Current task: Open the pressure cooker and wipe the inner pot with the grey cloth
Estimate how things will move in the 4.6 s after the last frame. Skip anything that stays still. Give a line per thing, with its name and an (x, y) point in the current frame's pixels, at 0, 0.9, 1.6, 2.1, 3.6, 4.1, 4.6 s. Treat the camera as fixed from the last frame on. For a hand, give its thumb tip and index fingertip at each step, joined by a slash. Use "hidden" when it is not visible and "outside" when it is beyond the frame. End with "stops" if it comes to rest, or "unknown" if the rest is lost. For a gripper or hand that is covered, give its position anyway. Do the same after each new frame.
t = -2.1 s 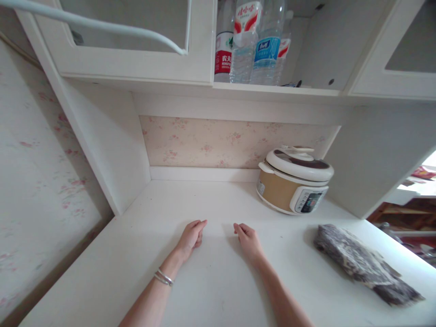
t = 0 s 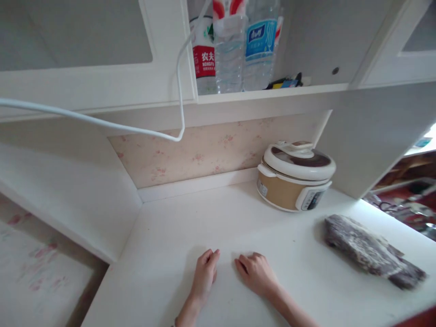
gold and white pressure cooker body: (292, 191) (292, 191) (292, 191) (299, 191) (181, 220) stops
white and brown cooker lid: (299, 159) (299, 159) (299, 159) (299, 159) (171, 182) stops
grey patterned cloth: (369, 250) (369, 250) (369, 250) (369, 250) (369, 250) (369, 250) (320, 245)
left hand: (221, 251)/(213, 265) (221, 252)/(214, 265) (280, 177)/(280, 186) (272, 172)/(276, 177) (137, 195)/(139, 197) (161, 277)/(160, 288) (170, 279)/(171, 286)

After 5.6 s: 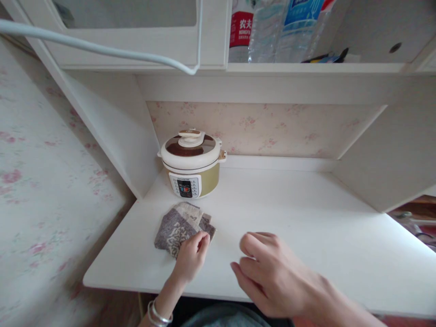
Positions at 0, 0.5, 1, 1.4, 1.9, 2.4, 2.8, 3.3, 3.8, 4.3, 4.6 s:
left hand: (208, 238)/(211, 241) (193, 224)/(192, 225) (202, 220)/(202, 228) (236, 220)/(226, 228) (234, 221)/(224, 229) stops

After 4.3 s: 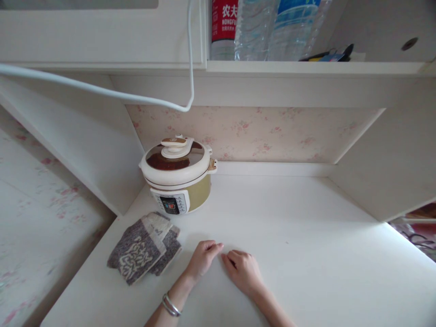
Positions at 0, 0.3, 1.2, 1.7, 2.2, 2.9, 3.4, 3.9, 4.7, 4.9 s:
gold and white pressure cooker body: (178, 194) (178, 194) (178, 194) (178, 194) (178, 194) (178, 194) (181, 195) (194, 194) (231, 196) (231, 195)
white and brown cooker lid: (176, 157) (176, 157) (176, 157) (176, 157) (176, 157) (176, 157) (176, 158) (190, 158) (235, 157) (235, 157)
right hand: (226, 254)/(230, 268) (226, 255)/(230, 268) (226, 254)/(228, 268) (232, 253)/(226, 237) (232, 254)/(223, 250) (229, 206)/(228, 203) (210, 157)/(209, 161) (222, 162)/(222, 167) (263, 160)/(263, 166) (267, 158)/(265, 165)

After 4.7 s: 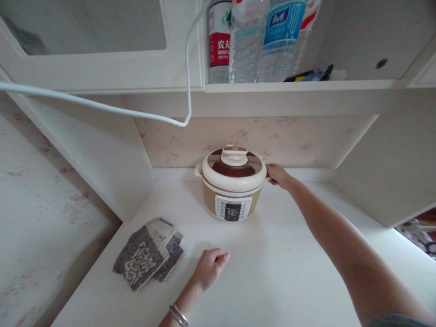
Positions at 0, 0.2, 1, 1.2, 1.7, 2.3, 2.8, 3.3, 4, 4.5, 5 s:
white and brown cooker lid: (234, 164) (235, 164) (234, 165) (234, 165) (234, 165) (233, 167) (234, 162) (234, 161) (254, 146) (277, 172) (300, 197)
grey patterned cloth: (149, 253) (149, 253) (175, 257) (214, 264) (259, 275) stops
left hand: (229, 254)/(218, 266) (231, 254)/(219, 267) (165, 255)/(165, 238) (206, 261)/(201, 244) (232, 283)/(236, 260) (223, 285)/(230, 274) (221, 277)/(228, 280) (222, 275)/(228, 278) (222, 278)/(228, 282) (225, 279)/(229, 282) (227, 277)/(231, 282)
right hand: (262, 166)/(262, 172) (266, 165)/(265, 171) (248, 246)/(243, 251) (236, 265)/(229, 262) (256, 198)/(250, 199) (217, 152)/(226, 150) (221, 148)/(226, 146) (215, 147)/(221, 144) (254, 117)/(260, 127) unknown

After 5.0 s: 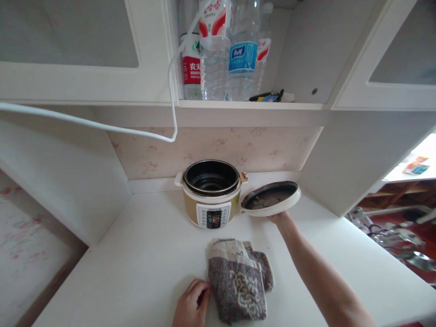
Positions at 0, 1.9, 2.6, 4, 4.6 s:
black and gold inner pot: (212, 178) (212, 178) (212, 178) (210, 163) (140, 181)
left hand: (209, 288)/(214, 293) (211, 290)/(214, 296) (197, 176)/(191, 183) (186, 164)/(186, 160) (101, 207)/(98, 191)
right hand: (278, 191)/(269, 189) (263, 208)/(265, 208) (271, 248)/(270, 243) (234, 164)/(232, 155) (177, 190)/(182, 168)

